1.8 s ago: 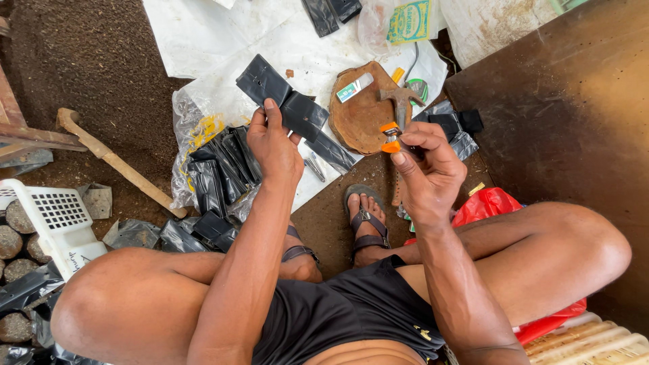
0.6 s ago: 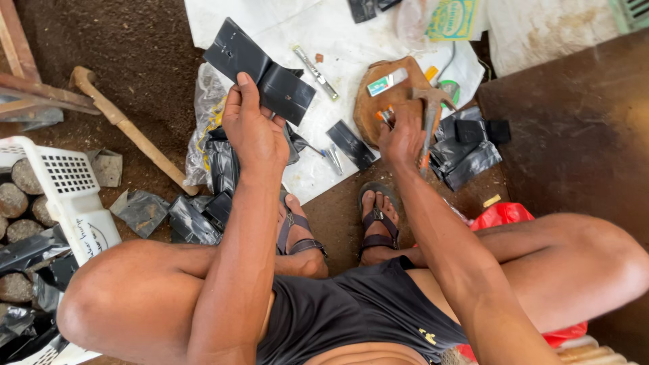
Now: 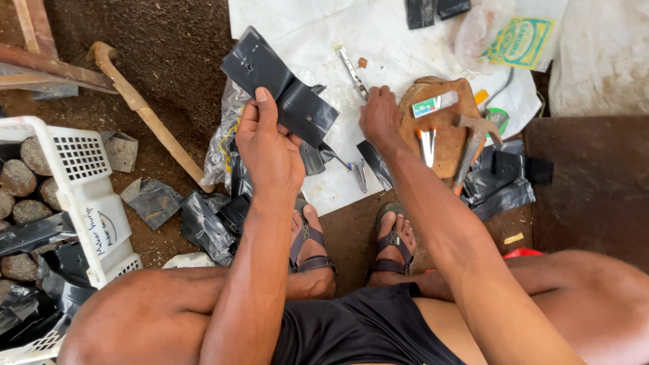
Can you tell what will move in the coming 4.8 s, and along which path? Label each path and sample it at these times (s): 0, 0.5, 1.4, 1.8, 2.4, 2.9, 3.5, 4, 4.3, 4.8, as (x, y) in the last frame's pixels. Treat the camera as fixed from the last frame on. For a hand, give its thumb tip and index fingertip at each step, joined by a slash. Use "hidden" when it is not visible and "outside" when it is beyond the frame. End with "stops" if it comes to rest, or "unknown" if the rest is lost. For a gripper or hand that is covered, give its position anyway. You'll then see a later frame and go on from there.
stack of black plastic bags: (281, 88) (276, 83) (315, 89) (372, 124) (385, 136) (395, 145) (402, 153) (409, 155) (412, 159) (411, 160)
green-tipped metal stapler: (352, 71) (352, 70) (388, 125) (419, 187) (430, 199) (429, 205) (432, 218) (433, 225) stops
left hand: (259, 90)/(276, 93) (257, 88)/(273, 89) (296, 89)/(310, 98) (351, 118)/(362, 133) (369, 131)/(381, 138) (380, 136)/(387, 149) (389, 145)/(397, 156) (396, 149)/(403, 160) (400, 153)/(406, 162) (400, 154)/(405, 164)
right hand: (362, 107)/(370, 97) (362, 82)/(367, 71) (381, 131)/(394, 125) (405, 190)/(420, 184) (417, 203)/(430, 200) (415, 204)/(428, 199) (423, 235)/(424, 186) (435, 239)/(425, 193) (434, 237)/(426, 196) (436, 231)/(428, 199)

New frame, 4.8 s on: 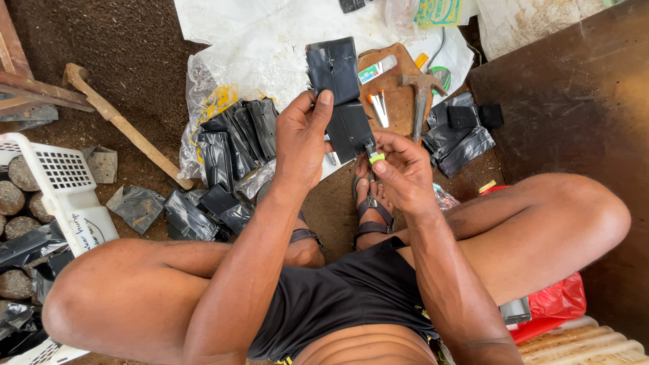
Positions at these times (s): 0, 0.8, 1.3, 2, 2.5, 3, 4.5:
green-tipped metal stapler: (374, 153) (374, 155) (368, 157) (369, 154) (405, 150) (409, 136) (373, 144)
left hand: (326, 95)/(337, 106) (326, 97)/(339, 108) (330, 99)/(341, 112) (333, 100)/(344, 115) (334, 103)/(346, 108) (338, 108)/(348, 116) (331, 96)/(335, 108)
right hand: (375, 162)/(366, 138) (375, 164)/(366, 139) (370, 165)/(363, 141) (365, 158)/(365, 145) (373, 143)/(373, 141) (370, 138)/(381, 130) (375, 150)/(366, 130)

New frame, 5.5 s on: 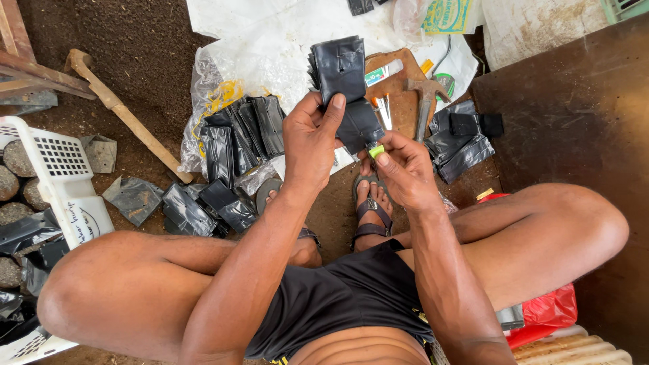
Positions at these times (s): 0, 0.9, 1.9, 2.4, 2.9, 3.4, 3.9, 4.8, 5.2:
stack of black plastic bags: (347, 96) (356, 99) (359, 99) (357, 99) (357, 94) (357, 105) (341, 99) (352, 99) (355, 99)
green-tipped metal stapler: (375, 149) (377, 155) (374, 153) (404, 152) (432, 138) (425, 143) (400, 142) (382, 146) (383, 144)
left hand: (340, 99)/(345, 105) (348, 102)/(351, 117) (351, 102)/(351, 118) (348, 99)/(352, 112) (351, 115)/(360, 115) (349, 107)/(352, 122) (334, 98)/(337, 106) (345, 99)/(344, 115) (348, 101)/(347, 115)
right hand: (381, 156)/(369, 142) (383, 162)/(373, 140) (379, 160)/(374, 141) (380, 161)/(375, 140) (389, 137)/(400, 116) (392, 132)/(396, 131) (395, 152)/(383, 140) (380, 156)/(377, 132) (381, 152)/(380, 136)

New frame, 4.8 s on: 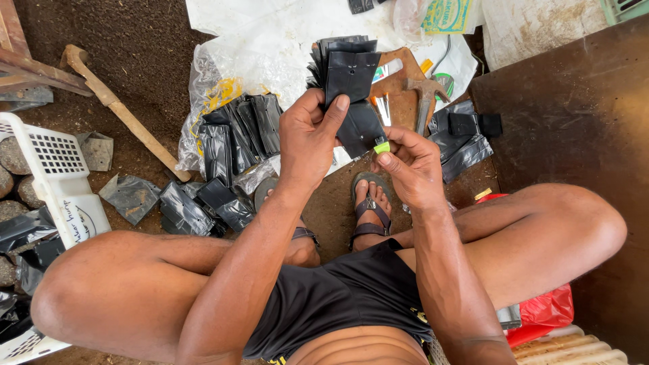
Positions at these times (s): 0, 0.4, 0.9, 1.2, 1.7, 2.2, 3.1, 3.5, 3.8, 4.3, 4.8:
stack of black plastic bags: (352, 98) (355, 99) (353, 98) (357, 98) (360, 101) (361, 105) (345, 84) (322, 21) (309, 7) (307, 6) (316, 10)
green-tipped metal stapler: (381, 146) (383, 144) (376, 153) (377, 155) (374, 151) (427, 146) (409, 129) (396, 61) (376, 63) (352, 77) (356, 72)
left hand: (345, 99)/(343, 114) (347, 101)/(347, 115) (344, 100)/(345, 113) (349, 100)/(345, 117) (351, 105)/(349, 120) (347, 127)/(356, 109) (338, 87)/(340, 105) (310, 18)/(310, 38) (294, 0)/(303, 13) (295, 0)/(304, 13) (305, 9)/(313, 17)
right hand: (380, 156)/(377, 132) (380, 152)/(379, 136) (378, 163)/(372, 146) (378, 164)/(370, 146) (373, 157)/(371, 145) (392, 142)/(395, 140) (378, 118)/(386, 115) (358, 62)/(362, 68) (341, 70)/(344, 74) (352, 84)/(339, 62) (358, 83)/(350, 55)

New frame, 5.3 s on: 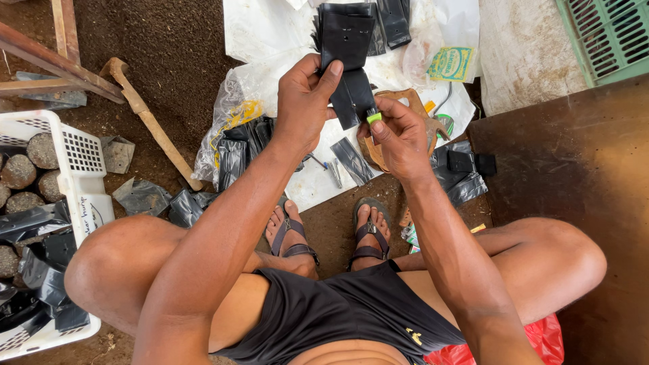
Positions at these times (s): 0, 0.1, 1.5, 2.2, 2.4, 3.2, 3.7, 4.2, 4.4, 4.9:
stack of black plastic bags: (347, 67) (347, 67) (354, 70) (358, 83) (354, 78) (344, 71) (344, 67) (354, 74) (355, 75) (360, 78)
green-tipped metal stapler: (373, 117) (374, 116) (368, 125) (420, 117) (420, 110) (400, 114) (385, 120) stops
left hand: (339, 64)/(344, 70) (339, 64)/(344, 70) (344, 70)/(350, 73) (355, 117)/(358, 91) (351, 89)/(356, 96) (334, 71)/(339, 79) (334, 65)/(338, 75) (344, 73)/(348, 81) (347, 75)/(350, 82) (351, 78)/(353, 85)
right hand: (373, 126)/(367, 103) (374, 125)/(367, 102) (370, 133)/(365, 117) (388, 114)/(387, 108) (385, 118)/(392, 101) (395, 122)/(382, 103) (392, 121)/(378, 102) (380, 131)/(377, 110) (380, 131)/(378, 110) (380, 126)/(380, 112)

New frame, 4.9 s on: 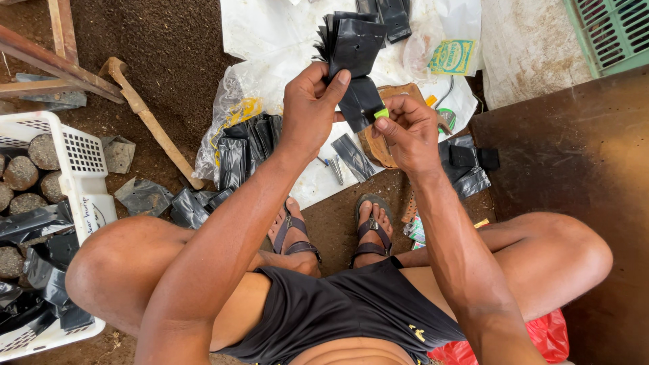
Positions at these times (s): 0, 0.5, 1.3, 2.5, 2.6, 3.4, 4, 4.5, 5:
green-tipped metal stapler: (381, 114) (372, 125) (370, 124) (417, 115) (417, 115) (374, 118) (378, 116) (381, 117) (373, 126)
left hand: (347, 73)/(349, 80) (344, 72)/(348, 78) (346, 74)/(350, 77) (344, 83)/(348, 97) (345, 84)/(346, 98) (335, 65)/(340, 73) (343, 71)/(346, 79) (344, 72)/(348, 80) (348, 74)/(352, 81)
right hand: (378, 121)/(378, 107) (371, 136)/(367, 112) (370, 135)/(368, 113) (384, 108)/(388, 110) (384, 105)/(387, 111) (372, 127)/(370, 105) (377, 125)/(372, 103) (382, 127)/(375, 110) (374, 136)/(367, 117)

